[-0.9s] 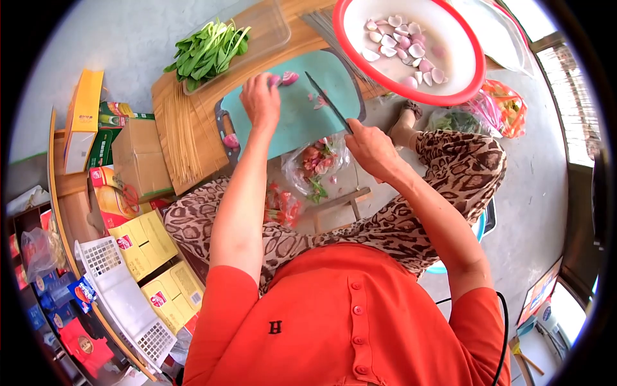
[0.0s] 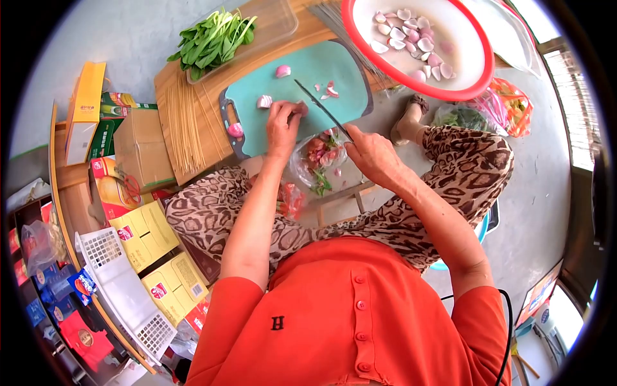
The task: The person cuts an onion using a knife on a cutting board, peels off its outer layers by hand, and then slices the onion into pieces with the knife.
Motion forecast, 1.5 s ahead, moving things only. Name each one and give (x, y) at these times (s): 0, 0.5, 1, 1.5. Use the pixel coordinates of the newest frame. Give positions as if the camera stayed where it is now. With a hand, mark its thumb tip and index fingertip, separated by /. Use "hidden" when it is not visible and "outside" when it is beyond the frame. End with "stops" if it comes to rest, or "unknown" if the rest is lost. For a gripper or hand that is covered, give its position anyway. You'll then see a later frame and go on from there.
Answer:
kitchen knife: (324, 110) (315, 123) (316, 123) (316, 117)
right hand: (349, 145)/(350, 134) (350, 158)/(348, 143) (352, 156)/(350, 146) (352, 149)/(351, 142)

